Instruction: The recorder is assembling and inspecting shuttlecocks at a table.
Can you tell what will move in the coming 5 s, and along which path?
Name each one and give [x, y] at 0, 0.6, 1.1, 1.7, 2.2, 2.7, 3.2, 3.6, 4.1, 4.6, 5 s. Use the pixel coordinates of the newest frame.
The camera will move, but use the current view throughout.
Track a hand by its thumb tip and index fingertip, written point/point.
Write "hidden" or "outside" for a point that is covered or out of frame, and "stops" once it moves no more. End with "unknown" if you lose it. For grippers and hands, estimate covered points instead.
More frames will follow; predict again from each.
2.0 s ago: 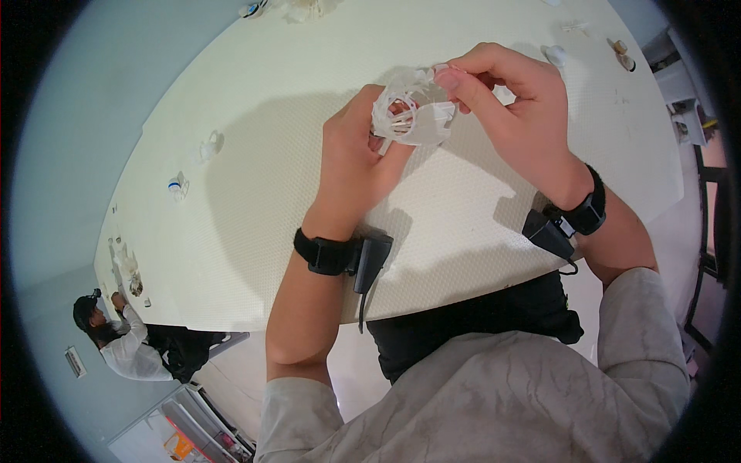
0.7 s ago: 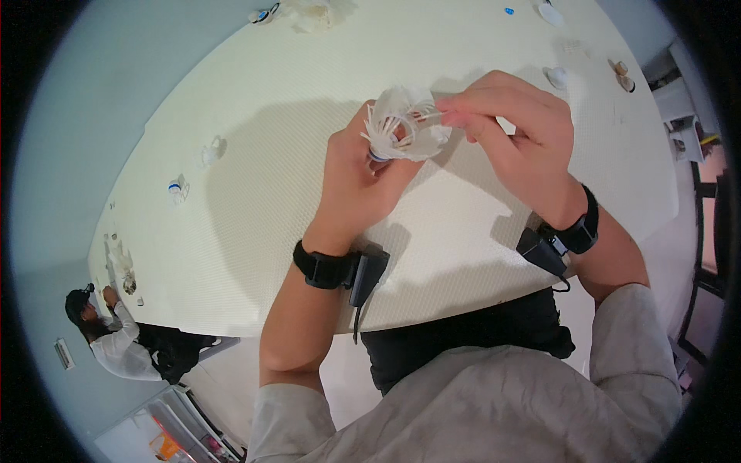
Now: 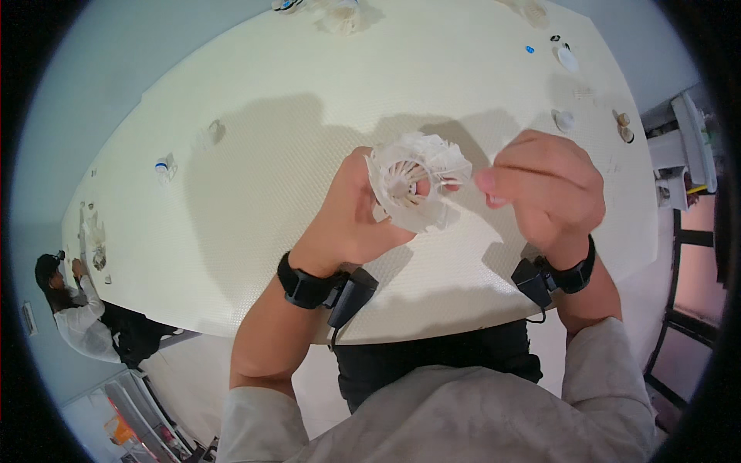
white feather shuttlecock with blue band: [417, 181] [441, 201] [448, 211] [453, 211] [461, 214] [462, 209] [465, 212] [463, 211] [466, 216] [465, 219] [446, 198]
left hand: [424, 219]/[418, 182] [430, 238]/[440, 197] [446, 243]/[456, 202] [447, 240]/[455, 197] [448, 243]/[464, 198] [448, 255]/[460, 196] [452, 250]/[464, 204] [452, 245]/[461, 199] [448, 256]/[468, 202] [447, 267]/[457, 195] [443, 219]/[452, 168]
right hand: [488, 189]/[481, 171] [492, 236]/[495, 206] [493, 242]/[496, 212] [498, 233]/[513, 206] [495, 226]/[523, 205] [495, 252]/[514, 219] [499, 256]/[515, 212] [496, 252]/[514, 218] [491, 248]/[506, 217] [494, 197]/[515, 191] [479, 169]/[504, 183]

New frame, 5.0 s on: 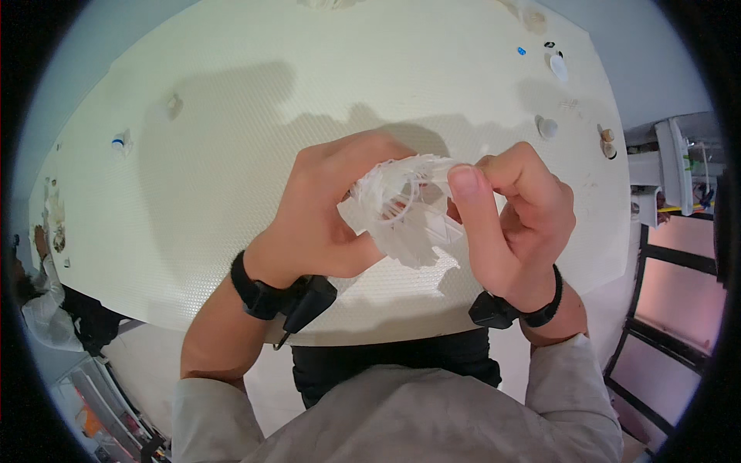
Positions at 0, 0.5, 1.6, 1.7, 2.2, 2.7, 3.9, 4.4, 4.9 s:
white feather shuttlecock with blue band: [408, 206] [391, 194] [380, 144] [318, 90] [225, 61] [231, 66] [269, 49] [298, 74] [319, 85]
single white feather: hidden hidden hidden hidden hidden hidden [364, 130] [352, 136] [373, 108]
small black band: hidden hidden hidden hidden hidden [283, 1] [249, 5] stops
left hand: [402, 228]/[418, 172] [392, 211]/[404, 160] [383, 158]/[371, 129] [342, 100]/[326, 84] [251, 41]/[253, 54] [254, 45]/[260, 59] [312, 59]/[305, 72] [343, 86]/[332, 92] [352, 101]/[349, 108]
right hand: [449, 177]/[474, 194] [441, 156]/[459, 187] [450, 133]/[440, 125] [447, 121]/[436, 111] outside [324, 2]/[323, 1] [380, 125]/[379, 111] [369, 130]/[372, 119] [393, 108]/[396, 99]

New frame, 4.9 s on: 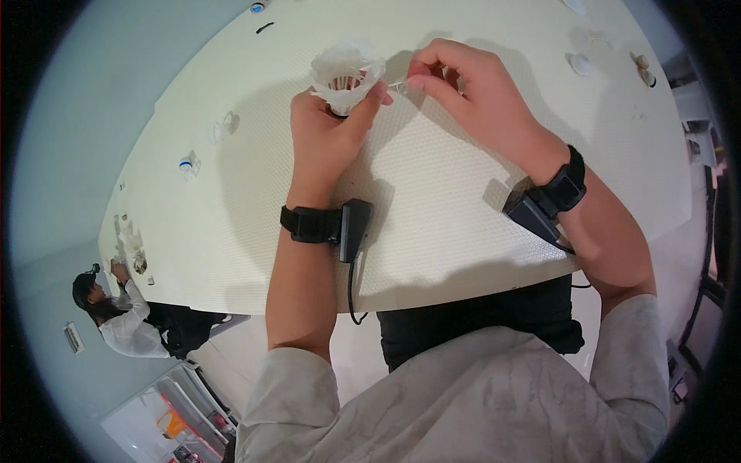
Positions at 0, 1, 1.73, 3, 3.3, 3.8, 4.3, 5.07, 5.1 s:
white feather shuttlecock with blue band: [346, 78] [385, 105] [384, 110] [393, 116] [390, 111] [394, 120] [386, 121] [398, 127] [399, 127]
single white feather: [398, 84] [409, 83] [410, 86] [412, 92] [411, 88] [399, 92] [408, 90] hidden hidden
left hand: [379, 84]/[379, 91] [390, 110]/[386, 84] [394, 116]/[390, 93] [394, 121]/[394, 95] [393, 114]/[385, 92] [402, 123]/[391, 96] [389, 122]/[386, 94] [415, 131]/[406, 79] [417, 129]/[407, 76]
right hand: [415, 80]/[417, 71] [435, 80]/[433, 75] [443, 90]/[441, 73] [449, 94]/[443, 77] [433, 85]/[432, 79] [419, 90]/[429, 90] [423, 98]/[434, 95] [422, 117]/[429, 106] [423, 118]/[430, 107]

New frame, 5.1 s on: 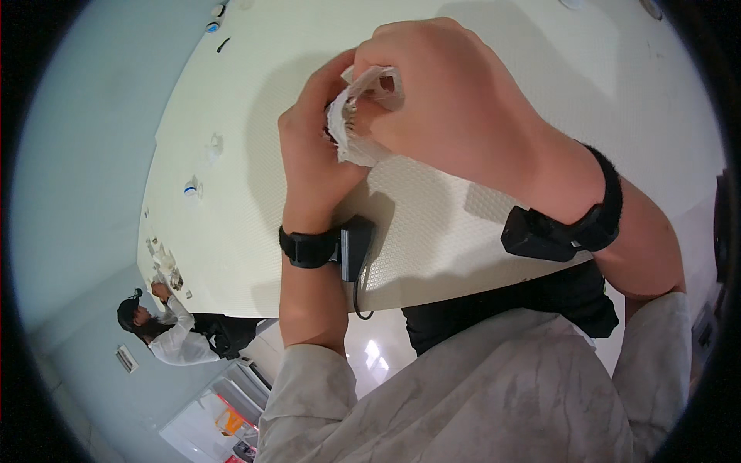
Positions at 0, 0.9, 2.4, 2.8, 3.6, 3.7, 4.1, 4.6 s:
left hand: [385, 110]/[357, 54] [389, 114]/[324, 45] [393, 115]/[320, 41] [395, 118]/[318, 41] [394, 119]/[320, 42] [393, 118]/[322, 41] [392, 117]/[325, 46] [392, 110]/[328, 40]
right hand: [382, 99]/[389, 83] [386, 103]/[386, 83] [385, 81]/[390, 73] [388, 72]/[392, 71] [383, 87]/[391, 88] [383, 87]/[393, 88] [382, 85]/[399, 82] [376, 79]/[391, 72]

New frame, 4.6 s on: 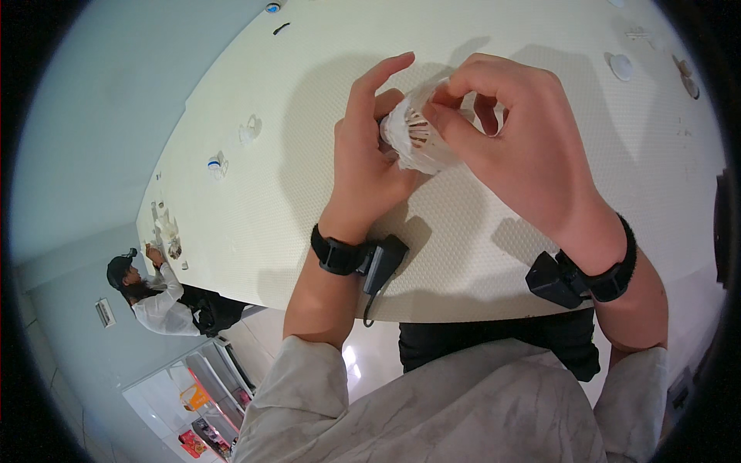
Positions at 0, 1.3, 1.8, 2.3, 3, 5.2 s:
white plastic shuttlecock frame: [250, 128] [250, 128] [250, 128] hidden hidden [393, 73]
left hand: [446, 134]/[405, 53] [438, 130]/[450, 69] [460, 101]/[478, 75] [267, 90]/[238, 90] [267, 83]/[235, 88] unknown

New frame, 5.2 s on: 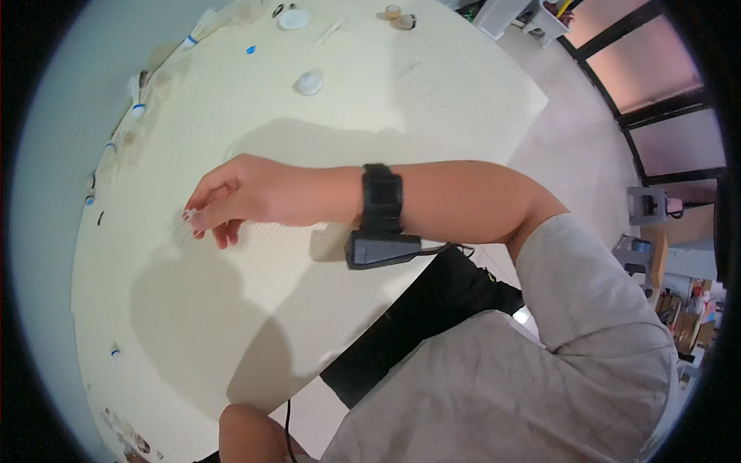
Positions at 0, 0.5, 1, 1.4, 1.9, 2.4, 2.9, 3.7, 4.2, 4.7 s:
white plastic shuttlecock frame: [185, 222] [194, 214] [222, 217] [242, 217] [243, 221] [234, 195] [225, 220] [204, 234] [115, 284] [123, 256]
white cork base with black label: [309, 83] [309, 83] [309, 83] [309, 83] [309, 83] [309, 83] [309, 83] [309, 83] [260, 83] [220, 113]
right hand: [197, 221]/[195, 227] [205, 212]/[201, 217] [214, 214]/[210, 221] [226, 220]/[214, 226] [234, 231]/[219, 223] [225, 212]/[216, 198] [230, 233]/[216, 222] [229, 213]/[227, 197] [268, 92]/[263, 78] [242, 103]/[206, 92]

